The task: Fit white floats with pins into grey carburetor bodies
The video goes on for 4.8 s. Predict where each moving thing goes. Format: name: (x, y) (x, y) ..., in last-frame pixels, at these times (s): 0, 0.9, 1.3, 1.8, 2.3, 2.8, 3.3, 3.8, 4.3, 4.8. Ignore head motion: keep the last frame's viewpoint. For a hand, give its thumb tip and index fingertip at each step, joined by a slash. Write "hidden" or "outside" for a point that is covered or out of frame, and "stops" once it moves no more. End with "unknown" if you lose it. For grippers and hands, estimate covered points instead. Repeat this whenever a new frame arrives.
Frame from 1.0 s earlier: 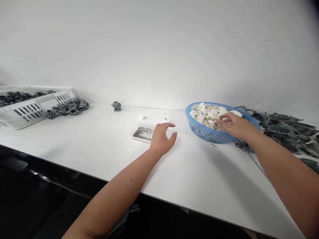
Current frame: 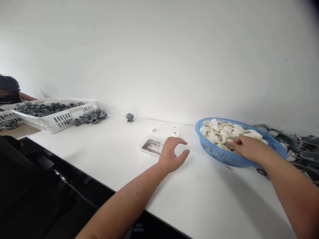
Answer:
grey carburetor body: (130, 118) (130, 118) (130, 118) (132, 118) (134, 123) (186, 147) (193, 165) (188, 165) (191, 167) (191, 166)
white plastic float: (231, 143) (193, 170) (194, 167) (194, 164) (196, 165) (208, 154) (204, 156) (202, 162) (198, 159) (202, 162)
left hand: (188, 152)/(188, 146) (142, 124)/(138, 119) (135, 123)/(127, 114) (133, 121)/(130, 118) (134, 125)/(131, 128) (182, 153)/(176, 158) (190, 170)/(184, 174) (188, 173)/(186, 171) (191, 176)/(185, 176) (192, 176)/(190, 176)
right hand: (229, 138)/(237, 143) (199, 174)/(198, 175) (198, 173)/(196, 169) (195, 169)/(195, 167) (196, 170)/(198, 170) (208, 159)/(205, 151) (206, 161)/(205, 160) (206, 167)/(205, 166) (204, 166)/(202, 163) (202, 169)/(200, 154)

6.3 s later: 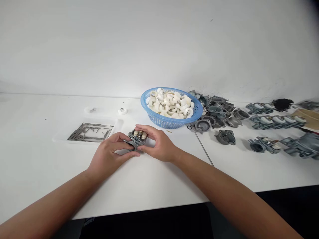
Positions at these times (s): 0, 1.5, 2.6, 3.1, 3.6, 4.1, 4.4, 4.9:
grey carburetor body: (136, 139) (139, 141) (136, 145) stops
left hand: (139, 152)/(135, 151) (136, 142)/(137, 128) (138, 143)/(137, 134) stops
right hand: (138, 149)/(135, 125) (142, 144)/(144, 116) (136, 150)/(134, 129) (136, 152)/(134, 129) (137, 153)/(136, 134) stops

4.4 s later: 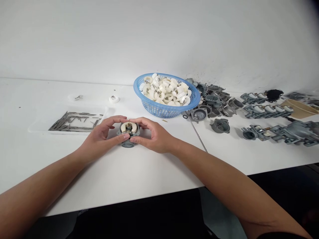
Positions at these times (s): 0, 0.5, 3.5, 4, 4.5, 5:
grey carburetor body: (129, 135) (128, 134) hidden (131, 134) (140, 130) (137, 132)
white plastic float: (129, 127) (128, 126) hidden (132, 127) (141, 123) (137, 124)
thin metal pin: hidden hidden hidden (159, 123) (155, 122) (148, 127)
right hand: (130, 140)/(127, 123) (129, 142)/(129, 122) (83, 114)/(86, 115) (155, 127)/(160, 130) (155, 125)/(157, 123) (148, 131)/(151, 129)

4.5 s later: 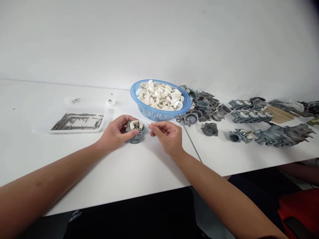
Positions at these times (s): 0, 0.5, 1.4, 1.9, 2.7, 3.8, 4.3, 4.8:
thin metal pin: (150, 125) (143, 130) (138, 133) (138, 133) (138, 133) (137, 134) stops
left hand: (139, 130)/(135, 122) (136, 132)/(134, 123) (135, 135)/(132, 125) (135, 133)/(134, 124) (135, 133)/(135, 124) (134, 134)/(135, 125) stops
right hand: (150, 128)/(151, 126) (143, 133)/(145, 131) (141, 135)/(139, 133) (140, 135)/(139, 135) (140, 135)/(141, 137) (139, 135)/(142, 137) (138, 136)/(142, 136) (139, 138)/(143, 134)

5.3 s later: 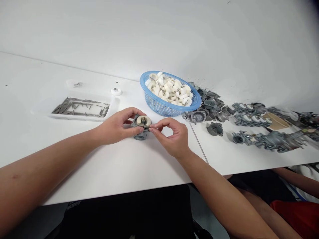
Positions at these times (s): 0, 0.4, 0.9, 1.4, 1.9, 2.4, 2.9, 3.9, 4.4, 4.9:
white plastic float: (144, 121) (144, 121) (143, 121) (143, 121) (143, 120) (143, 120) (144, 122) (151, 131) (151, 131) (153, 121)
left hand: (145, 128)/(145, 118) (145, 129)/(145, 119) (144, 129)/(143, 119) (145, 130)/(144, 119) (145, 128)/(144, 117) (145, 129)/(145, 114) (145, 130)/(146, 116) (150, 137)/(140, 124) (150, 146)/(148, 128) (153, 135)/(147, 124)
right hand: (152, 128)/(154, 130) (155, 127)/(151, 134) (153, 127)/(152, 130) (151, 128)/(151, 130) (150, 131)/(154, 122) (139, 144)/(151, 112) (139, 143)/(149, 113) (141, 142)/(151, 116) (141, 139)/(150, 120) (147, 122)/(147, 113)

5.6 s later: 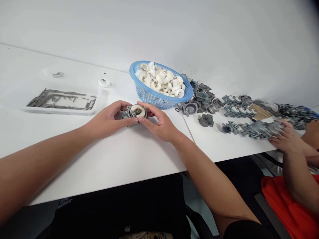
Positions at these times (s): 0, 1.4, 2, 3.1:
left hand: (140, 119)/(135, 110) (140, 118)/(134, 104) (142, 115)/(136, 107) (141, 113)/(136, 109)
right hand: (139, 119)/(135, 104) (143, 115)/(145, 106) stops

